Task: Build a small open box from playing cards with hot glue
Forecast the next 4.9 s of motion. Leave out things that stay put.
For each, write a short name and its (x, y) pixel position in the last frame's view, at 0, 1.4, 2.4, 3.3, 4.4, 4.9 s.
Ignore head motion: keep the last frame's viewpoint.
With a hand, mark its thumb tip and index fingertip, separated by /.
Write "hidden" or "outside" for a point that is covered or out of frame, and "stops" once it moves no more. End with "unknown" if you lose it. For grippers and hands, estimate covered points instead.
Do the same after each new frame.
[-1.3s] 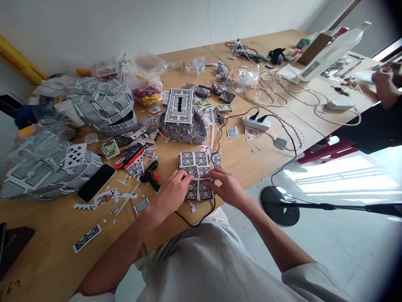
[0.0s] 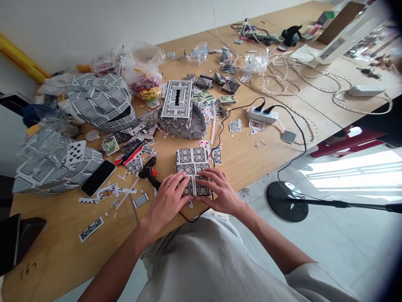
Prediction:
left hand: (188, 194)/(192, 178) (193, 198)/(193, 178) (195, 199)/(188, 175) (182, 180)/(183, 168) (212, 195)/(212, 173) (214, 196)/(213, 173)
right hand: (197, 198)/(194, 182) (197, 198)/(197, 177) (202, 194)/(207, 168) (203, 175)/(198, 163) (198, 146)/(195, 142) (198, 147)/(193, 147)

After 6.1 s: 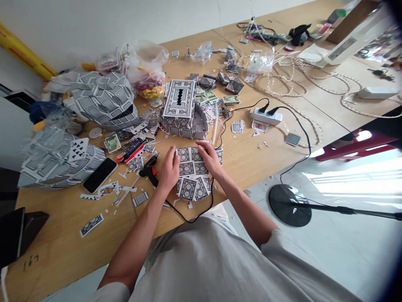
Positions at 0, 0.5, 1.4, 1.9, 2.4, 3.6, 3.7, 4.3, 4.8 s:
left hand: (178, 156)/(176, 146) (183, 174)/(187, 164) (188, 193)/(191, 179) (190, 195)/(188, 178) (189, 195)/(191, 179) stops
right hand: (199, 146)/(195, 143) (196, 165)/(192, 163) (192, 202)/(194, 178) (192, 200)/(196, 177) (194, 200)/(191, 179) (193, 199)/(191, 183) stops

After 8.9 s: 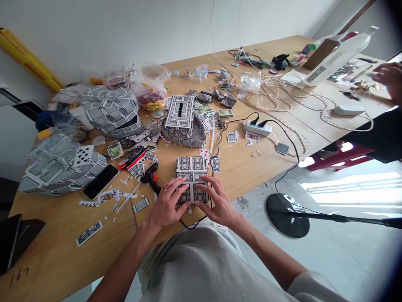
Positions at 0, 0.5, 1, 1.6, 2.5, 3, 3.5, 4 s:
left hand: (188, 200)/(190, 184) (187, 200)/(191, 185) (188, 200)/(191, 184) (188, 201)/(191, 185) (188, 203)/(190, 186) (188, 204)/(190, 187) (186, 203)/(190, 188) (184, 205)/(186, 191)

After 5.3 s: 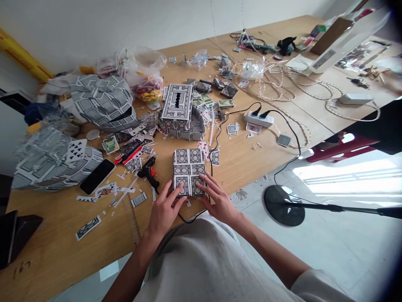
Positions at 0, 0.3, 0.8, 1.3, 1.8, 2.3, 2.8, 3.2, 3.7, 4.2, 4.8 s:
left hand: (183, 197)/(183, 184) (183, 197)/(183, 184) (180, 196)/(183, 185) (180, 196)/(182, 184) (180, 197)/(183, 184) (180, 197)/(182, 184) (181, 197)/(182, 184) (181, 197)/(182, 184) (182, 197)/(183, 184) (181, 196)/(183, 182) (159, 192)/(157, 200)
right hand: (200, 197)/(195, 183) (199, 197)/(195, 183) (199, 197)/(194, 184) (198, 198)/(195, 184) (197, 197)/(195, 184) (197, 197)/(195, 184) (197, 198)/(195, 183) (197, 197)/(195, 183) (197, 197)/(196, 182) (197, 197)/(195, 181) (201, 189)/(204, 171)

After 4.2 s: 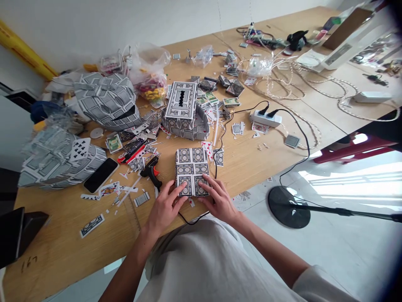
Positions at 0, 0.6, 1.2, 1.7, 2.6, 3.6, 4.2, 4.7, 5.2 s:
small open playing-card box: (192, 172) (193, 173) (193, 173) (193, 173) (193, 173) (196, 174) (191, 188) stops
left hand: (184, 197)/(186, 183) (162, 192)/(160, 200) (155, 174)/(148, 186) (175, 183)/(172, 179) (182, 178)/(177, 170) (167, 178)/(171, 165) (179, 186)/(174, 174) (177, 168)/(178, 157) (177, 160)/(180, 161)
right hand: (200, 198)/(199, 182) (205, 191)/(208, 172) (212, 212)/(209, 213) (205, 205)/(208, 175) (205, 174)/(205, 163) (222, 159)/(219, 161) (203, 177)/(205, 164) (202, 168)/(191, 160) (194, 159)/(189, 162)

